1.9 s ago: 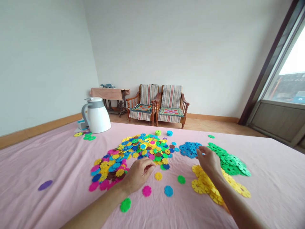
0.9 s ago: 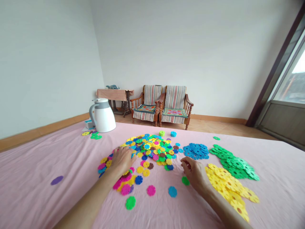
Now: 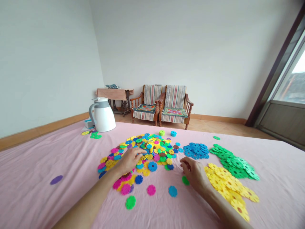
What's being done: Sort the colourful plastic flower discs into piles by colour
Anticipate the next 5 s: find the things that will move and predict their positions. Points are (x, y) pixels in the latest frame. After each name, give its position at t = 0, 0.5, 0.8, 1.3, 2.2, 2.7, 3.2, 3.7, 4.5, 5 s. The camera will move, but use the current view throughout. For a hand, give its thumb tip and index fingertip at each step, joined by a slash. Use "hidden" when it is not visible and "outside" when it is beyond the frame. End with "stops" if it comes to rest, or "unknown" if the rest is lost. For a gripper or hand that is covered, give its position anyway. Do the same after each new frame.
yellow flower disc: hidden hidden hidden hidden hidden (142, 165) (148, 165) (154, 164) (212, 167) hidden
left hand: (141, 154)/(147, 153) (142, 158)/(149, 157) (130, 145)/(135, 144) (142, 154)/(146, 154) (130, 156)/(134, 155) (141, 168)/(145, 165) (130, 154)/(133, 154) (152, 163)/(154, 157) (150, 161)/(153, 160) (148, 165)/(155, 162)
right hand: (183, 163)/(180, 164) (183, 163)/(180, 164) (183, 164)/(180, 164) (183, 164)/(180, 165) (183, 164)/(179, 166) (183, 164)/(180, 166) (183, 165)/(179, 166) (176, 166)/(173, 166) (214, 166)/(220, 174) (193, 165)/(194, 172)

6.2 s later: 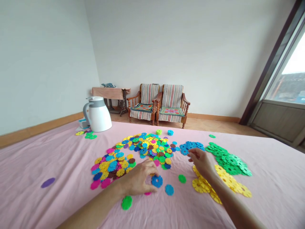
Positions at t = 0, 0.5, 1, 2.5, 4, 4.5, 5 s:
blue flower disc: (157, 181) (159, 179) (161, 183) (197, 155) hidden hidden hidden
green flower disc: hidden hidden hidden hidden (157, 160) (160, 168) (162, 179)
left hand: (157, 193)/(160, 181) (152, 165)/(155, 169) (144, 160)/(149, 152) (154, 165)/(157, 167) (155, 157)/(152, 159) (156, 164)/(155, 168) (157, 171)/(159, 170)
right hand: (191, 154)/(188, 153) (165, 187)/(160, 178) (166, 183)/(165, 178) (199, 151)/(199, 151) (177, 164)/(175, 165) (167, 166)/(168, 169) (202, 163)/(202, 169)

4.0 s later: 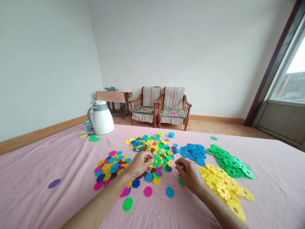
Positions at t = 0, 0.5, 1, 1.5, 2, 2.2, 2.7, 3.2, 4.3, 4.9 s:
green flower disc: (158, 162) (161, 170) (162, 181) (163, 175) (163, 175) (170, 171) hidden hidden hidden hidden
left hand: (156, 159)/(153, 161) (157, 166)/(156, 170) (158, 173)/(160, 172) (162, 177)/(167, 177) (161, 176)/(162, 175) (159, 173)/(163, 168) (157, 169)/(159, 170) (156, 170)/(158, 173) (116, 154)/(115, 154) (118, 152)/(121, 150)
right hand: (177, 166)/(175, 167) (167, 168)/(168, 171) (202, 165)/(202, 171) (186, 168)/(183, 172) (169, 176)/(167, 176) (178, 170)/(176, 171) (237, 155)/(240, 154) (192, 154)/(189, 154) (176, 170)/(174, 175) (176, 171)/(174, 175)

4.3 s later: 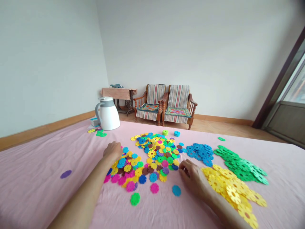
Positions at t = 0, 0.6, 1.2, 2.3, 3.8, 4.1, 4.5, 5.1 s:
left hand: (122, 150)/(121, 149) (125, 147)/(127, 146) (156, 159)/(155, 154) (140, 149)/(140, 142) (143, 157)/(147, 161) (160, 177)/(163, 172) (139, 154)/(141, 154) (150, 161)/(150, 160)

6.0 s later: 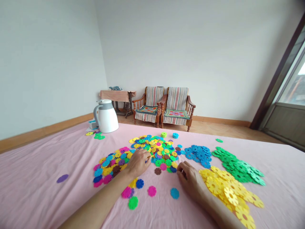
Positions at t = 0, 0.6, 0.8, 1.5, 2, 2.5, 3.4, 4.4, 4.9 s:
yellow flower disc: (164, 164) (174, 170) (202, 172) hidden hidden hidden hidden hidden hidden
blue flower disc: hidden hidden hidden (155, 162) (169, 163) (184, 163) hidden hidden hidden
left hand: (151, 158)/(152, 160) (163, 168)/(165, 168) (157, 162)/(161, 156) (158, 165)/(159, 165) (156, 160)/(157, 158) (151, 156)/(151, 158) (153, 161)/(154, 164) stops
right hand: (180, 171)/(179, 175) (176, 166)/(174, 169) (198, 166)/(200, 173) (190, 173)/(189, 178) (179, 172)/(175, 173) (186, 163)/(187, 165) (202, 156)/(198, 155) (181, 149)/(177, 147) (183, 150)/(178, 145)

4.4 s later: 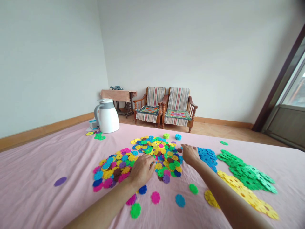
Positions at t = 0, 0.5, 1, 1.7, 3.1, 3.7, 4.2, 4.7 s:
yellow flower disc: hidden hidden hidden hidden (155, 152) (186, 173) hidden hidden
yellow flower disc: hidden hidden hidden hidden (161, 160) hidden hidden (176, 168)
left hand: (155, 163)/(155, 167) (155, 164)/(156, 169) (154, 164)/(156, 168) (158, 157)/(161, 153) (155, 152)/(155, 153) (171, 166)/(173, 165) (163, 168)/(168, 163) (172, 164)/(173, 167)
right hand: (185, 151)/(180, 149) (187, 153)/(181, 147) (180, 157)/(172, 154) (182, 179)/(172, 171) (182, 179)/(173, 173) (189, 168)/(184, 170) (230, 176)/(232, 181) (187, 176)/(183, 171)

